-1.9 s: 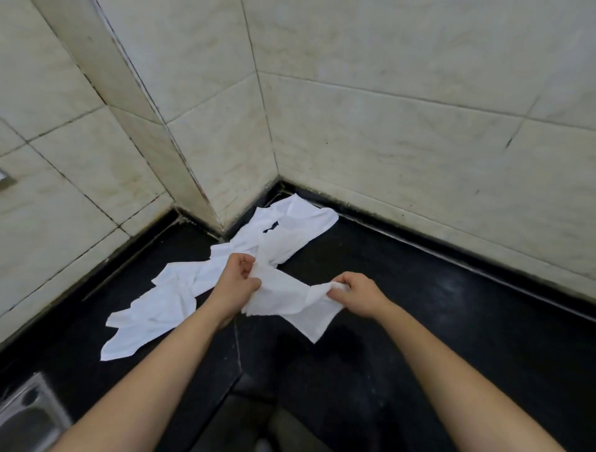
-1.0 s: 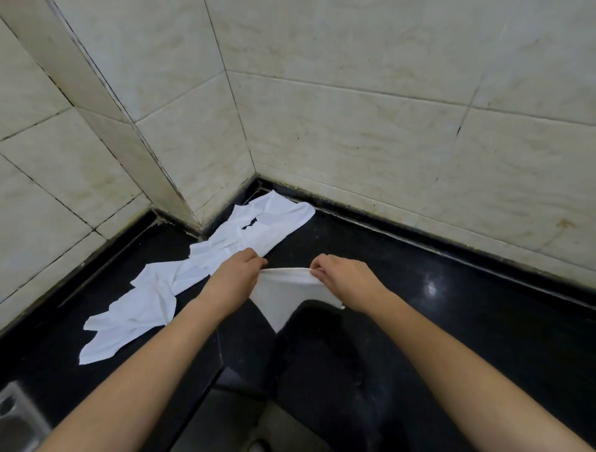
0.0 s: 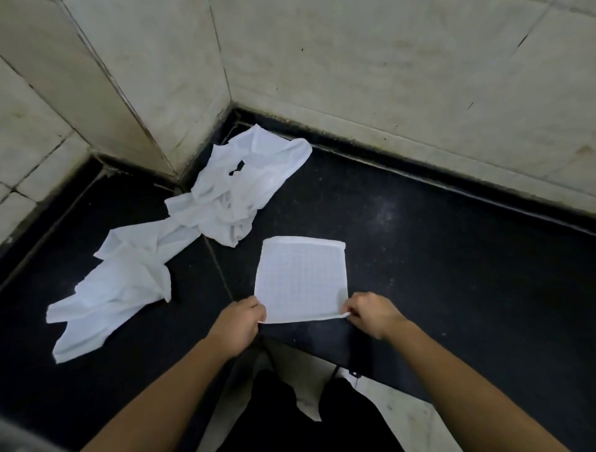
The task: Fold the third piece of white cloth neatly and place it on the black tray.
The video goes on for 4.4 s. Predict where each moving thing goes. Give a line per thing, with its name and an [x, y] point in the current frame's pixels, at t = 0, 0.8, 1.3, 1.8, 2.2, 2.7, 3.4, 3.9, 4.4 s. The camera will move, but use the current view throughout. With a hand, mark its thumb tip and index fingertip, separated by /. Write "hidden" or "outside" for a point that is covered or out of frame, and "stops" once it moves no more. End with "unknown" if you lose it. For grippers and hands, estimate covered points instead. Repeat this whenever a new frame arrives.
small white square cloth: [301, 280] [300, 267] [299, 264] [288, 265] [299, 266] [304, 267] [301, 270] [305, 270] [287, 267]
left hand: [248, 323]/[258, 320] [260, 251]/[253, 250] [257, 242]/[251, 243] [273, 264]/[267, 243] [274, 264]/[268, 243] [275, 263]/[268, 243] [277, 284]/[266, 259] [301, 283]/[297, 248] [264, 255]/[253, 239]
right hand: [348, 314]/[344, 313] [343, 253]/[343, 254] [340, 251]/[345, 248] [293, 265]/[299, 243] [322, 263]/[335, 241] [338, 270]/[352, 258] [329, 283]/[343, 259] [336, 276]/[342, 271] [312, 255]/[315, 252]

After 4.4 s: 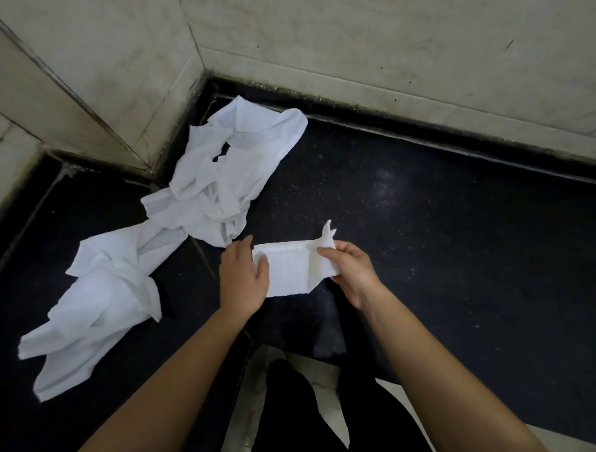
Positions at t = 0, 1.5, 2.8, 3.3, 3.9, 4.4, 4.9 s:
small white square cloth: [292, 267] [279, 272] [297, 275] [397, 302] outside outside outside
left hand: [262, 255]/[248, 236] [258, 272]/[250, 262] [257, 284]/[250, 253] [375, 265]/[384, 270] outside outside outside
right hand: [319, 250]/[322, 246] [309, 262]/[315, 267] [322, 269]/[310, 260] [430, 315]/[416, 291] outside outside unknown

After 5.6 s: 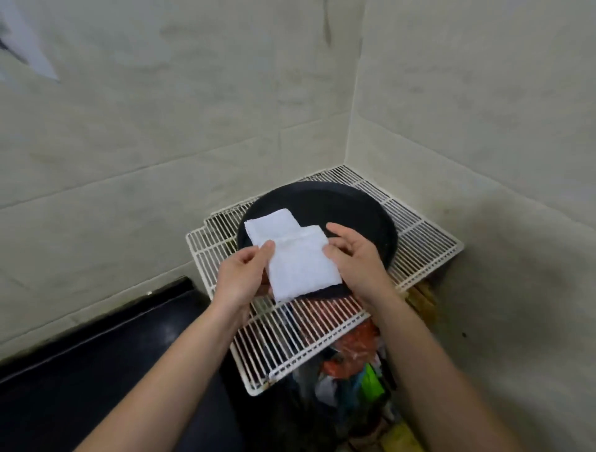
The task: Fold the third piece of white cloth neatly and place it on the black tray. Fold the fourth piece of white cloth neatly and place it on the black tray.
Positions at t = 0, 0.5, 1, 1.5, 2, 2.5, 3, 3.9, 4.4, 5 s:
small white square cloth: [302, 264] [277, 214] [278, 220] [273, 222] [274, 224] hidden hidden hidden hidden hidden
left hand: [271, 242]/[278, 252] [253, 224]/[241, 215] [255, 232]/[247, 224] [256, 228]/[238, 211] [81, 309]/[17, 293] unknown
right hand: [327, 245]/[326, 225] [294, 213]/[290, 199] [298, 219]/[294, 202] [283, 216]/[281, 195] [160, 245]/[158, 207] outside unknown

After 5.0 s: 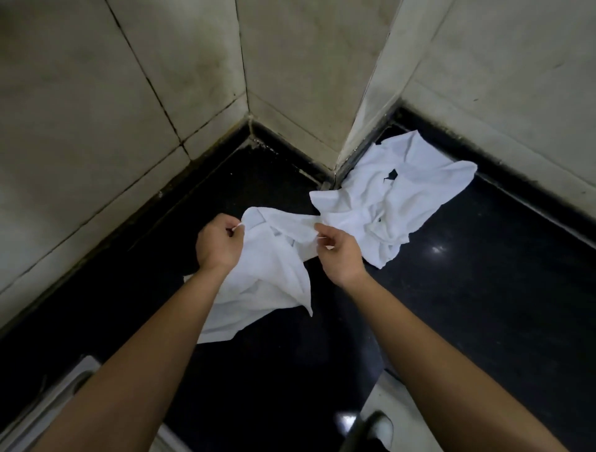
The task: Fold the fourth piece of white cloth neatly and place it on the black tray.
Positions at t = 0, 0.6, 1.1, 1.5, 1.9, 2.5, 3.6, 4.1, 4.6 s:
small white square cloth: [282, 226] [434, 236] [588, 301] [591, 309] [520, 331] [479, 356] [467, 337] [460, 339] [458, 337]
left hand: [241, 226]/[239, 225] [419, 192]/[423, 188] outside outside [486, 362]/[498, 360] [451, 365]/[455, 362] [461, 316]/[457, 294] [465, 327]/[453, 295] [465, 327]/[454, 295]
right hand: [325, 248]/[317, 230] [576, 249]/[555, 275] outside outside outside [555, 414]/[551, 403] [545, 345]/[546, 324] [519, 342]/[533, 323] [494, 350]/[505, 326]

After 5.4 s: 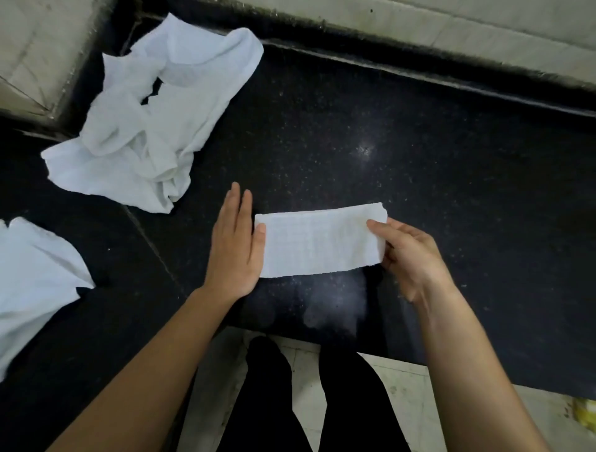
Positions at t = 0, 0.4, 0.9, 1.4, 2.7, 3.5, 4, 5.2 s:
small white square cloth: [317, 241] [276, 236] [273, 237] [277, 243] [286, 246] [519, 282] outside outside
left hand: [259, 222]/[246, 192] [210, 239]/[208, 215] [209, 239]/[208, 215] [264, 248]/[258, 216] [264, 246]/[252, 245] [419, 234]/[432, 232] outside outside
right hand: [368, 222]/[365, 218] [265, 233]/[275, 216] [258, 228]/[269, 220] [296, 241]/[305, 211] [306, 239]/[305, 231] [525, 269]/[498, 242] outside outside

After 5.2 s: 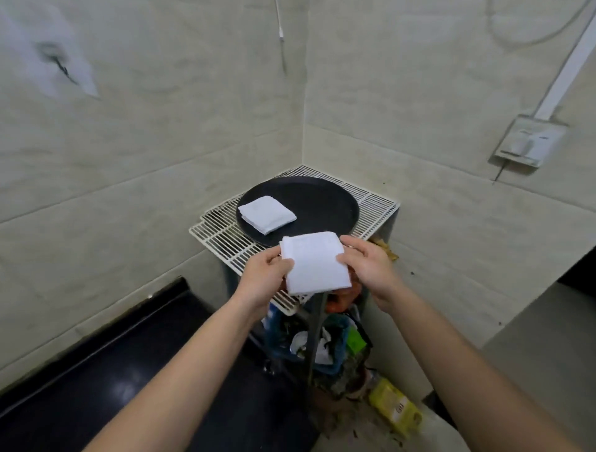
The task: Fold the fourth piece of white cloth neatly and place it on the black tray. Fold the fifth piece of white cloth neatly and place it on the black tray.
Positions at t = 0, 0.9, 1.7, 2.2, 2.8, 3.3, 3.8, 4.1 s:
small white square cloth: [315, 263] [270, 195] [279, 189] hidden hidden hidden hidden hidden
left hand: [290, 265]/[299, 251] [252, 216]/[242, 212] [182, 221]/[141, 212] unknown
right hand: [340, 257]/[341, 239] [279, 200]/[273, 191] [227, 186]/[220, 166] outside unknown

